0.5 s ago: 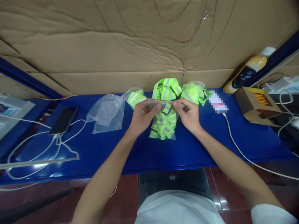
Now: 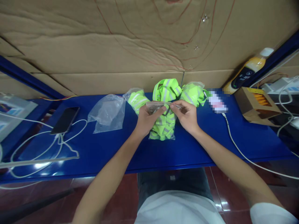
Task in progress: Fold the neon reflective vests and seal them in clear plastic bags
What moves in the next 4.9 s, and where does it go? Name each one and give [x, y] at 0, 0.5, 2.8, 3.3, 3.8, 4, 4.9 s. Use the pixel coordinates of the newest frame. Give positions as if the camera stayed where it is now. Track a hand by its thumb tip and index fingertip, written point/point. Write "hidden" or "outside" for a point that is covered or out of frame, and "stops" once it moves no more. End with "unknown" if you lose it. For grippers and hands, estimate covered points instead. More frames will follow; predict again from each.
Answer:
left hand: [166, 107]/[163, 106] [165, 108]/[164, 106] [154, 104]/[151, 111] [153, 104]/[150, 110] [153, 103]/[151, 109] [154, 103]/[154, 108] [163, 108]/[165, 109]

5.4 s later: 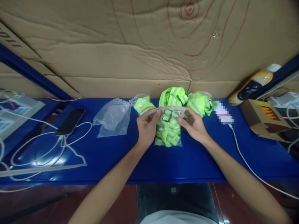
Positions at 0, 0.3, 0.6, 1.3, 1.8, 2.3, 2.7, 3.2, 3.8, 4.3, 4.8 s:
neon vest in clear zip bag: [169, 128] [164, 120] [172, 109] [149, 98] [157, 98] [171, 92] stops
neon reflective strap vest: [173, 98] [173, 98] [173, 98] [172, 99] [171, 100] [190, 83] [175, 103] [180, 116] [178, 114] [178, 108] [178, 112]
left hand: [160, 110]/[163, 110] [150, 106]/[153, 103] [169, 116]/[163, 108] [156, 103]/[140, 89] [164, 105]/[151, 93] [168, 103]/[167, 98] [169, 102]/[168, 100] [179, 113]/[182, 105] [179, 109]/[173, 105] [164, 99]/[158, 100] [158, 96]/[156, 99]
right hand: [176, 120]/[176, 112] [163, 139]/[164, 124] [169, 128]/[169, 116] [177, 104]/[176, 90] [179, 102]/[176, 94] [191, 95]/[193, 90] [184, 120]/[182, 103] [188, 114]/[195, 101] [187, 121]/[188, 115] [202, 108]/[200, 108] [191, 115]/[197, 93]

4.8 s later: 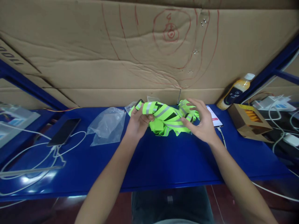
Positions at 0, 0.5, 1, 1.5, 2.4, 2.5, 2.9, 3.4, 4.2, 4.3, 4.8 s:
neon reflective strap vest: [167, 118] [170, 115] [169, 122] [166, 119] [164, 120] [163, 120] [164, 120] [165, 124] [174, 116] [172, 116] [168, 111]
left hand: [147, 105]/[147, 107] [136, 105]/[139, 102] [171, 120]/[164, 109] [167, 117]/[156, 105] [155, 109]/[152, 114] [153, 107]/[149, 113] [152, 109]/[148, 106] [161, 113]/[161, 112] [159, 119]/[159, 120] [156, 117]/[155, 118] [166, 116]/[153, 103]
right hand: [179, 120]/[183, 101] [178, 114]/[181, 117] [173, 118]/[178, 124] [173, 118]/[177, 124] [174, 119]/[176, 121] [174, 119]/[176, 121] [175, 120]/[175, 122] [174, 120]/[173, 121] [193, 105]/[189, 111] [193, 104]/[189, 110] [184, 97]/[182, 104]

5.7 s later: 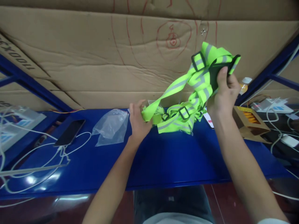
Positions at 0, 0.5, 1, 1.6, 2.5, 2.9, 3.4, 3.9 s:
neon reflective strap vest: [194, 90] [165, 102] [182, 71] [168, 124] [169, 127] stops
left hand: [153, 114]/[147, 101] [170, 117]/[162, 108] [169, 119]/[161, 109] [168, 118]/[161, 108] [170, 127]/[171, 117] [170, 127]/[170, 117] [170, 127]/[173, 118] [173, 128]/[171, 120]
right hand: [220, 68]/[214, 71] [156, 82]/[170, 89] unknown

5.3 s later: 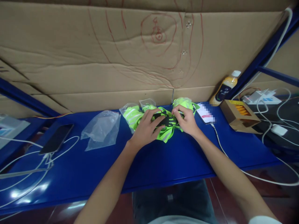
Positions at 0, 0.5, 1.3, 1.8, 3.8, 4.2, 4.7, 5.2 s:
neon reflective strap vest: [165, 126] [158, 126] [164, 129] [164, 127] [163, 112] [163, 112] [163, 118] [160, 123]
white wireless earbud: hidden hidden hidden hidden [103, 175] [100, 172] [97, 166] [97, 166]
left hand: [164, 125]/[166, 117] [172, 129]/[171, 120] [161, 119]/[161, 114] [161, 120]/[160, 114] [101, 170]/[102, 167] [109, 157]/[106, 149] [162, 120]/[155, 113] [154, 121]/[155, 119]
right hand: [173, 109]/[173, 116] [175, 110]/[170, 111] [176, 118]/[165, 114] [170, 120]/[168, 111] [171, 114]/[172, 111] [171, 115]/[172, 111] [171, 116]/[172, 111] [168, 122]/[168, 116]

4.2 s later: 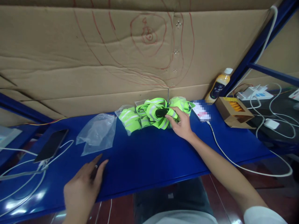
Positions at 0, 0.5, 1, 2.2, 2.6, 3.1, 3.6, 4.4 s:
neon reflective strap vest: [158, 113] [158, 119] [155, 124] [156, 120] [157, 123] [161, 112] [160, 108] [158, 128]
white wireless earbud: [97, 176] [92, 171] stops
left hand: [105, 161]/[102, 153] [157, 121]/[149, 114] [148, 123]/[151, 120] [157, 127]/[158, 118] [155, 129]/[151, 108] [150, 123]/[149, 119] [135, 115]/[135, 112] [159, 128]/[154, 122]
right hand: [166, 116]/[167, 112] [166, 116]/[166, 112] [163, 122]/[162, 116] [162, 126]/[164, 123] [162, 126]/[162, 123] [172, 110]/[176, 111] [175, 106]/[176, 104] [170, 121]/[159, 117]

